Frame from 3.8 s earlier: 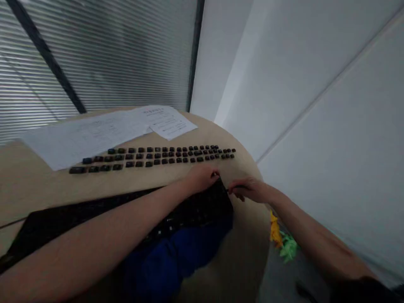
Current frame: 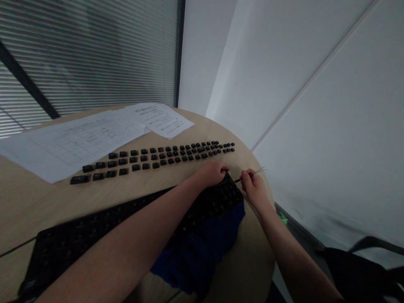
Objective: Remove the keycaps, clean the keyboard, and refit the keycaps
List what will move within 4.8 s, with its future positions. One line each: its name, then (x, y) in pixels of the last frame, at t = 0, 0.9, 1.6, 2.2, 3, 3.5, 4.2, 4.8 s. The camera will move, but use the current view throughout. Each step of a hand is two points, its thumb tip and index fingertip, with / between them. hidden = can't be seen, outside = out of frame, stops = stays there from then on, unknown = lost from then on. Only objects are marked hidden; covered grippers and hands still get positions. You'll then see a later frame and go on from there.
keycap puller with black handle and wire loop: (248, 175) (257, 178) (251, 170) (248, 165) (243, 147) (255, 142) (174, 201) (58, 259)
long black keycap: hidden (239, 177) (232, 174) (236, 161) (235, 149) (237, 156) stops
left hand: (224, 172)/(229, 171) (224, 172)/(229, 171) (228, 172)/(232, 171) (225, 167)/(226, 160) (222, 171)/(225, 169) (223, 170)/(225, 170) (8, 220)/(38, 212) outside/(1, 302)

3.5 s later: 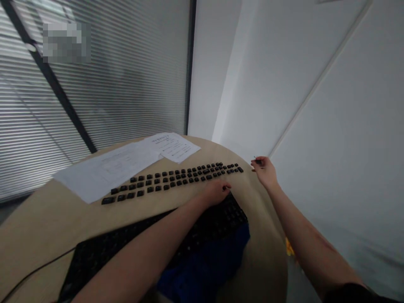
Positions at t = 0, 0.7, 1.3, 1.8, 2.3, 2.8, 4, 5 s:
keycap puller with black handle and wire loop: (259, 162) (182, 216) (96, 261) (94, 282) (95, 280) (101, 268) (118, 260) (119, 267)
wide black keycap: hidden hidden hidden hidden hidden (73, 296) (107, 220) (102, 222)
left hand: (229, 190)/(231, 190) (74, 226)/(88, 222) outside/(57, 293) outside outside outside/(73, 293) (96, 222)/(99, 214) (92, 294)/(101, 285)
right hand: (253, 161)/(256, 160) (168, 226)/(169, 220) (79, 279)/(85, 278) (77, 296)/(82, 298) (77, 296)/(81, 297) (84, 277)/(92, 280) (100, 278)/(106, 278) (103, 281)/(108, 285)

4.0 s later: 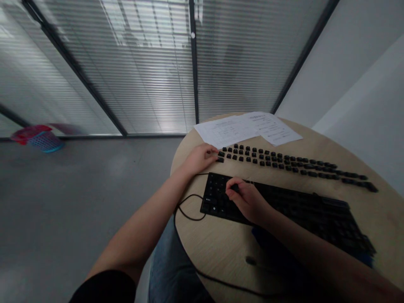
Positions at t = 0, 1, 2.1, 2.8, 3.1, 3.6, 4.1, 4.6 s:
keycap puller with black handle and wire loop: (235, 188) (234, 193) (231, 194) (237, 189) (239, 189) (247, 187) (249, 186) (244, 186)
left hand: (216, 158)/(218, 154) (217, 197)/(220, 195) (215, 195)/(218, 193) (217, 197)/(221, 193) (218, 192)/(220, 190) (226, 163)/(230, 161) (225, 161)/(229, 159) (222, 195)/(229, 195)
right hand: (226, 191)/(227, 193) (227, 194)/(226, 198) (224, 196)/(223, 199) (229, 191)/(231, 196) (230, 191)/(230, 193) (236, 187)/(236, 190) stops

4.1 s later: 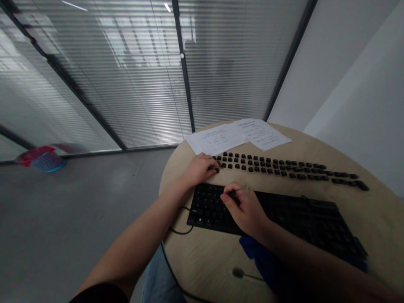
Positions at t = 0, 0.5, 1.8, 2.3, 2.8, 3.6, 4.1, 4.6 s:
keycap puller with black handle and wire loop: (233, 195) (229, 196) (235, 196) (265, 166) (255, 175) (232, 196) (230, 205) (237, 197)
left hand: (214, 171)/(218, 169) (208, 207)/(215, 206) (218, 195)/(220, 192) (225, 170)/(227, 166) (221, 173)/(222, 169) (213, 201)/(220, 200) (216, 210)/(220, 208) (220, 207)/(225, 204)
right hand: (221, 196)/(223, 199) (221, 197)/(224, 200) (227, 197)/(226, 199) (253, 166)/(254, 170) (244, 176)/(246, 180) (223, 200)/(226, 203) (221, 209)/(223, 212) (228, 199)/(229, 203)

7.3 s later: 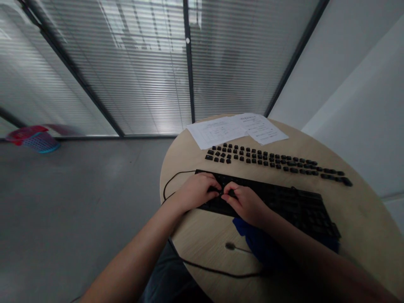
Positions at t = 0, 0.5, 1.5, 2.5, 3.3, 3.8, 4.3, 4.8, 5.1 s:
keycap puller with black handle and wire loop: (231, 193) (241, 189) (281, 157) (241, 192) (281, 161) (275, 164) (249, 187) (250, 191) (250, 190)
left hand: (217, 193)/(222, 193) (222, 190)/(226, 189) (232, 162)/(233, 159) (224, 196)/(228, 192) (239, 163)/(240, 159) (239, 161)/(239, 156) (228, 192)/(233, 189) (231, 196)/(233, 192) (231, 198)/(231, 193)
right hand: (224, 195)/(225, 198) (232, 188)/(231, 191) (271, 155)/(271, 159) (232, 195)/(233, 197) (271, 158)/(271, 163) (262, 166)/(264, 170) (239, 190)/(240, 193) stops

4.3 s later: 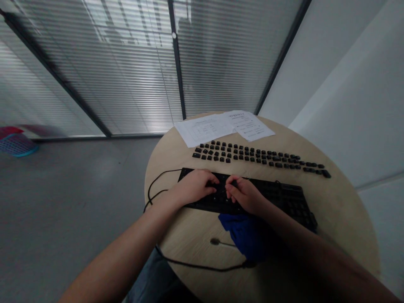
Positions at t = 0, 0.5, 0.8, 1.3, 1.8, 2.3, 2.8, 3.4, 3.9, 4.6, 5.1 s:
keycap puller with black handle and wire loop: (234, 184) (235, 188) (234, 188) (270, 174) (265, 186) (266, 187) (240, 185) (239, 188) (237, 189) (239, 191) (238, 193)
left hand: (214, 191)/(219, 187) (217, 194)/(219, 190) (216, 196)/(217, 191) (230, 161)/(231, 157) (230, 164)/(231, 159) (227, 159)/(230, 153) (218, 194)/(223, 190) (221, 194)/(224, 193) stops
right hand: (224, 187)/(226, 191) (226, 188)/(228, 191) (225, 188)/(227, 191) (258, 174)/(257, 178) (255, 183)/(254, 187) (255, 184)/(254, 188) (231, 187)/(233, 190) (231, 191)/(231, 193) (229, 191)/(229, 193) (231, 193)/(229, 194) (231, 193)/(228, 194)

